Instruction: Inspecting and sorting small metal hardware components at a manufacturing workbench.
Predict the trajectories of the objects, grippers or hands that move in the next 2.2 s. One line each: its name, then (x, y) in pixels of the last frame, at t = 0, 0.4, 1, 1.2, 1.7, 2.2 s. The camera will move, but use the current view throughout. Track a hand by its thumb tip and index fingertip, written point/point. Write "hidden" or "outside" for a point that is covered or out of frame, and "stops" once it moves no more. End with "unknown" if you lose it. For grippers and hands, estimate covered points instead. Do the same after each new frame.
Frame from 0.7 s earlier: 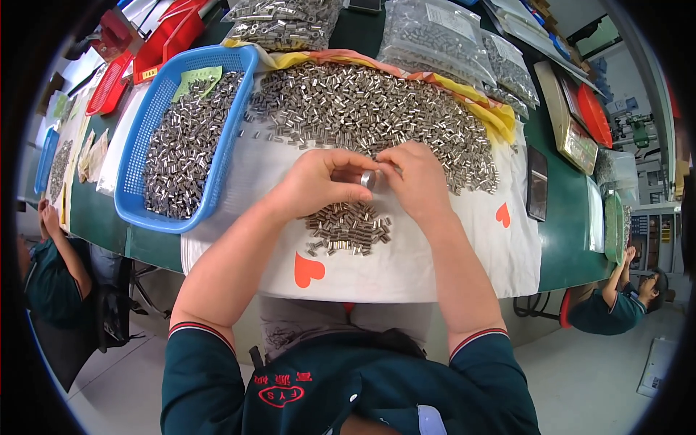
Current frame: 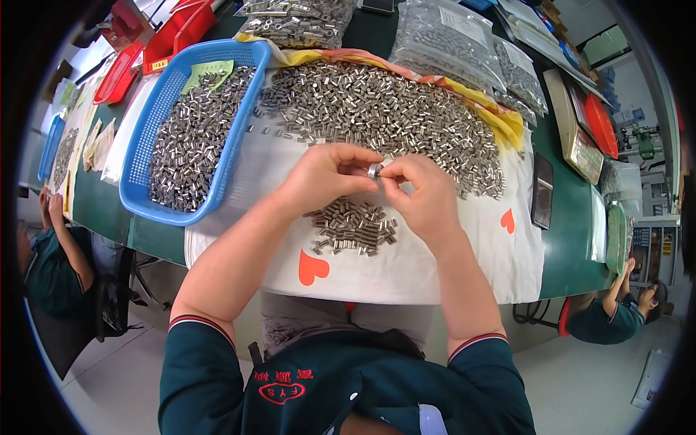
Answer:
silver metal ring gauge: (374, 171) (377, 183) (376, 172) (374, 167) (377, 174) (382, 189)
left hand: (373, 186)/(379, 162) (379, 198)/(384, 172) (376, 192)/(382, 166) (374, 184)/(380, 159) (377, 192)/(381, 167) (380, 210)/(388, 183)
right hand: (388, 179)/(388, 173) (395, 182)/(395, 174) (394, 174)/(396, 169) (392, 176)/(391, 171) (393, 182)/(393, 175) (395, 160)/(398, 156)

